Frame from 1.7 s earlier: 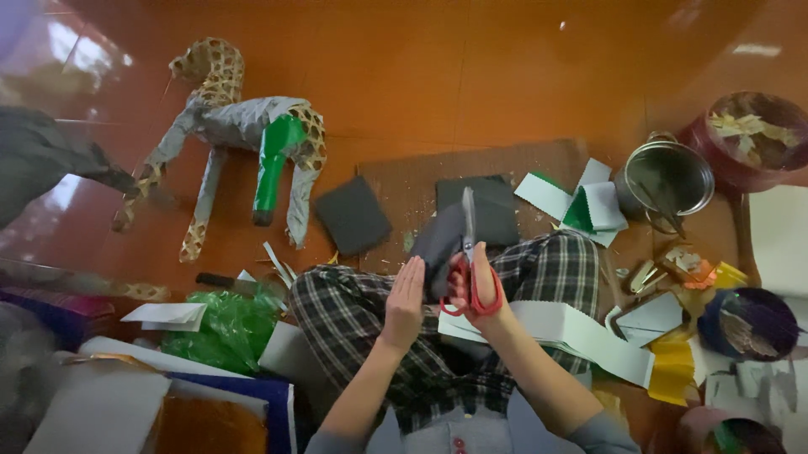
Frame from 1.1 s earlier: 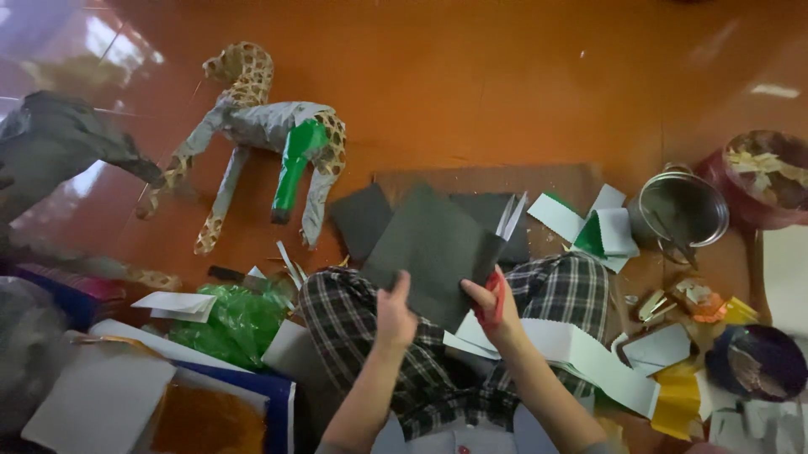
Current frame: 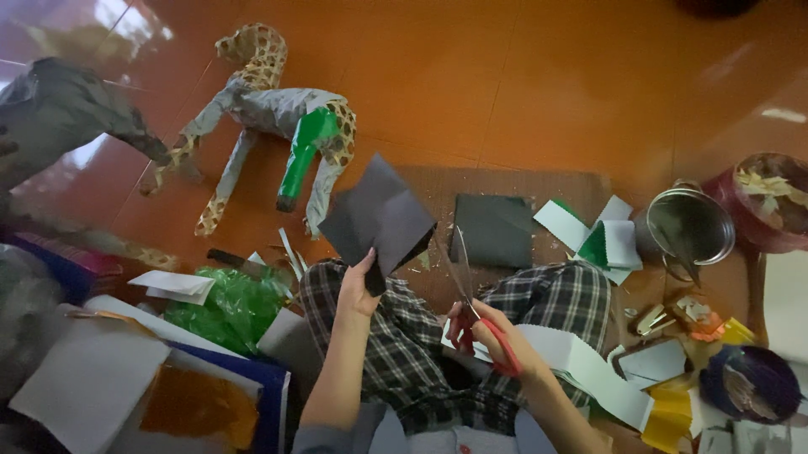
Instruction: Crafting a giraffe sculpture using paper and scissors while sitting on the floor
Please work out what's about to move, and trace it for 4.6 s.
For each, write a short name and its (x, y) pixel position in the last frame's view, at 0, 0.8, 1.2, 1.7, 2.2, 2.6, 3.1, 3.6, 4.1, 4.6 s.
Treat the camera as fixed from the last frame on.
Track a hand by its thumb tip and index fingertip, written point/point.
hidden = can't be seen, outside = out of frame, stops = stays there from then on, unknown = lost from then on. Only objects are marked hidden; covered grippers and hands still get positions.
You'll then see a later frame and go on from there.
red-handled scissors: (471, 309) (478, 299) (484, 305) (489, 294) (492, 295) (506, 274) (570, 249) (568, 244) stops
black paper sheets: (381, 221) (407, 231) (421, 244) (421, 250) (421, 257) (412, 257) (407, 203) (414, 207) (379, 210) (379, 210)
left hand: (371, 249)/(372, 238) (384, 248)/(373, 234) (396, 254)/(393, 240) (402, 261)/(403, 251) (405, 265)/(399, 243) (393, 270)/(382, 254) (397, 211)/(379, 209) (410, 212)/(401, 219) (436, 199)/(434, 186) (491, 216)/(493, 189)
right hand: (472, 322)/(451, 323) (498, 298)/(455, 309) (502, 295)/(459, 315) (501, 288)/(469, 304) (508, 288)/(464, 289) (516, 264)/(490, 274) (574, 243)/(556, 249) (575, 236)/(552, 237) stops

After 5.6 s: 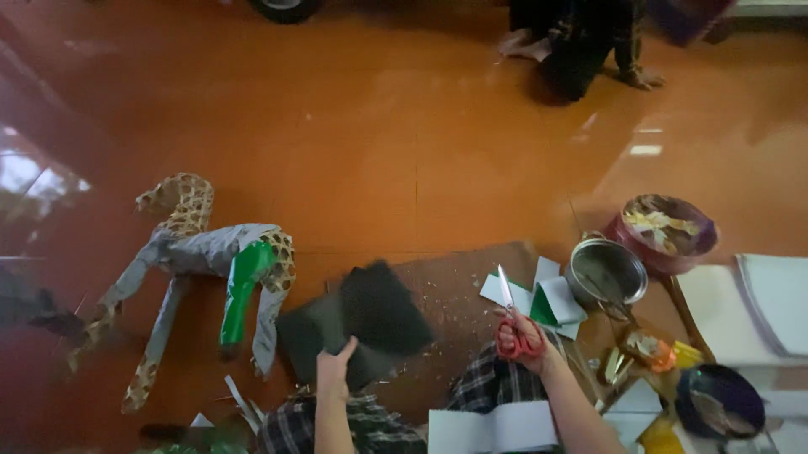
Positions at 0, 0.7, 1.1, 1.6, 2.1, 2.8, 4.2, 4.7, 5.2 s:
red-handled scissors: (513, 318) (468, 373) (445, 398) (442, 403) (449, 396) (453, 395) (449, 401) (452, 378) (452, 384)
black paper sheets: (379, 318) (361, 315) (359, 317) (360, 320) (378, 332) (389, 340) (389, 343) (400, 356) (402, 360)
left hand: (356, 333)/(346, 335) (344, 338)/(337, 340) (338, 347)/(328, 357) (345, 345)/(339, 346) (360, 352)/(349, 336) (366, 354)/(358, 338) (368, 352)/(363, 341) (384, 367)/(376, 351) (385, 367)/(383, 355)
right hand: (511, 307)/(496, 311) (449, 382)/(441, 363) (449, 411)/(426, 412) (447, 414)/(421, 419) (472, 389)/(427, 402) (459, 383)/(437, 404) (459, 386)/(430, 412) (459, 377)/(430, 406) (465, 377)/(436, 402)

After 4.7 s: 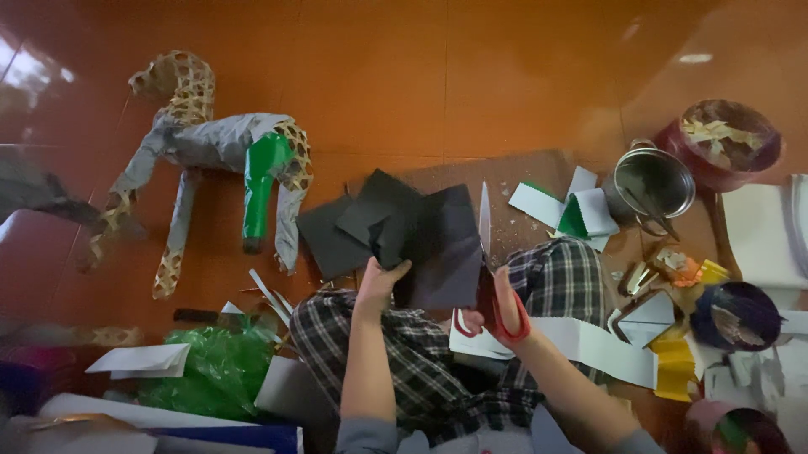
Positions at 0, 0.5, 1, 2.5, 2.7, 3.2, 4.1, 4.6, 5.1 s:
red-handled scissors: (489, 271) (486, 278) (494, 261) (519, 243) (528, 249) (473, 305) (450, 321) (465, 303) (468, 285)
black paper sheets: (436, 248) (437, 252) (441, 264) (448, 257) (457, 241) (381, 217) (379, 225) (425, 231) (436, 236)
left hand: (416, 259)/(408, 244) (418, 259)/(414, 248) (420, 267)/(416, 267) (413, 270)/(416, 251) (413, 279)/(407, 255) (389, 254)/(380, 231) (391, 264)/(391, 234) (419, 258)/(423, 237) (454, 271)/(436, 243)
right hand: (496, 271)/(464, 296) (500, 271)/(468, 294) (501, 260)/(479, 270) (480, 259)/(500, 239) (481, 257)/(507, 243) (464, 309)/(454, 308) (447, 313)/(433, 328) (476, 287)/(451, 307) (482, 270)/(453, 290)

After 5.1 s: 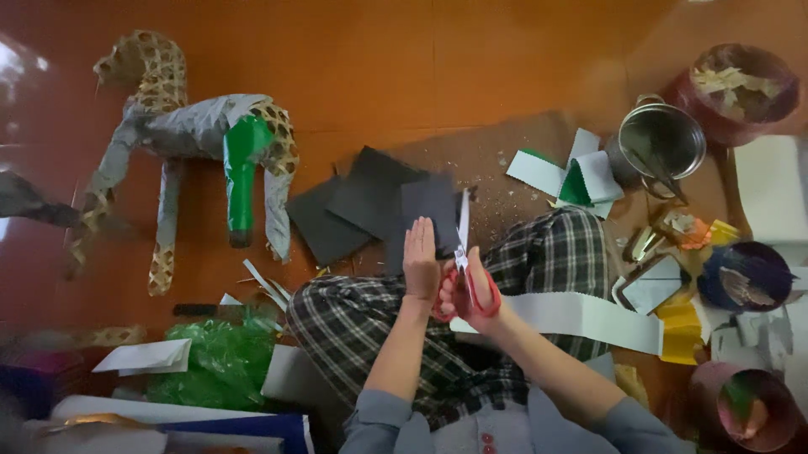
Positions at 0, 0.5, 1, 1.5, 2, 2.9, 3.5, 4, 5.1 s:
red-handled scissors: (463, 262) (467, 254) (472, 251) (483, 239) (490, 222) (515, 153) (516, 150) (550, 161) (553, 176)
black paper sheets: (428, 212) (433, 217) (437, 216) (444, 220) (448, 218) (382, 188) (342, 215) (351, 227) (450, 236)
left hand: (449, 247)/(429, 219) (441, 244)/(438, 225) (439, 244)/(441, 226) (438, 247)/(443, 226) (435, 247)/(446, 226) (372, 207)/(351, 216) (314, 224)/(309, 229) (317, 233)/(296, 234) (376, 241)/(374, 245)
right hand: (476, 245)/(447, 268) (479, 237)/(449, 258) (480, 230)/(461, 264) (494, 214)/(470, 245) (505, 198)/(480, 229) (498, 157)/(517, 141) (508, 155)/(518, 144) (535, 164)/(561, 154) (486, 243)/(489, 226)

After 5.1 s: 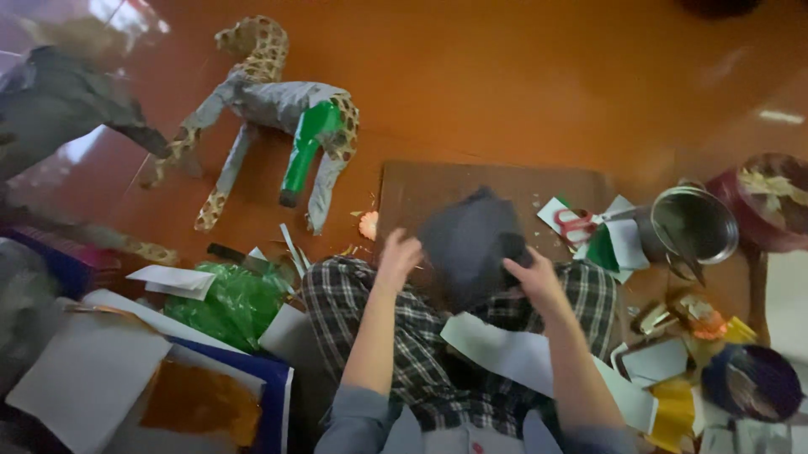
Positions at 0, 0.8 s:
woven giraffe sculpture with green leg: (280, 106) (356, 80)
black paper sheets: (471, 248) (573, 286)
left hand: (404, 234)/(400, 239) (379, 133)/(369, 129)
right hand: (503, 263)/(510, 250) (591, 302)/(589, 297)

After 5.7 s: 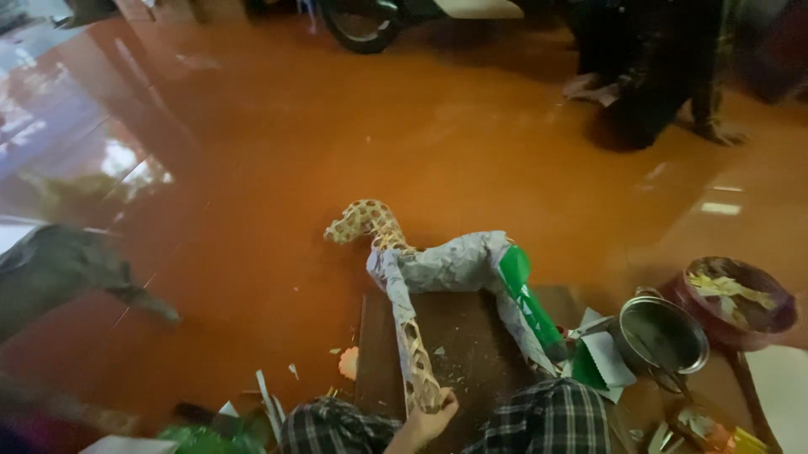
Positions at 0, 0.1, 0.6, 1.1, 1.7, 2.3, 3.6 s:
left hand: (456, 405)/(451, 410) (451, 411)/(442, 416) (442, 432)/(436, 421) (439, 429)/(433, 415) (439, 432)/(434, 417) (443, 436)/(435, 421) (444, 429)/(441, 417)

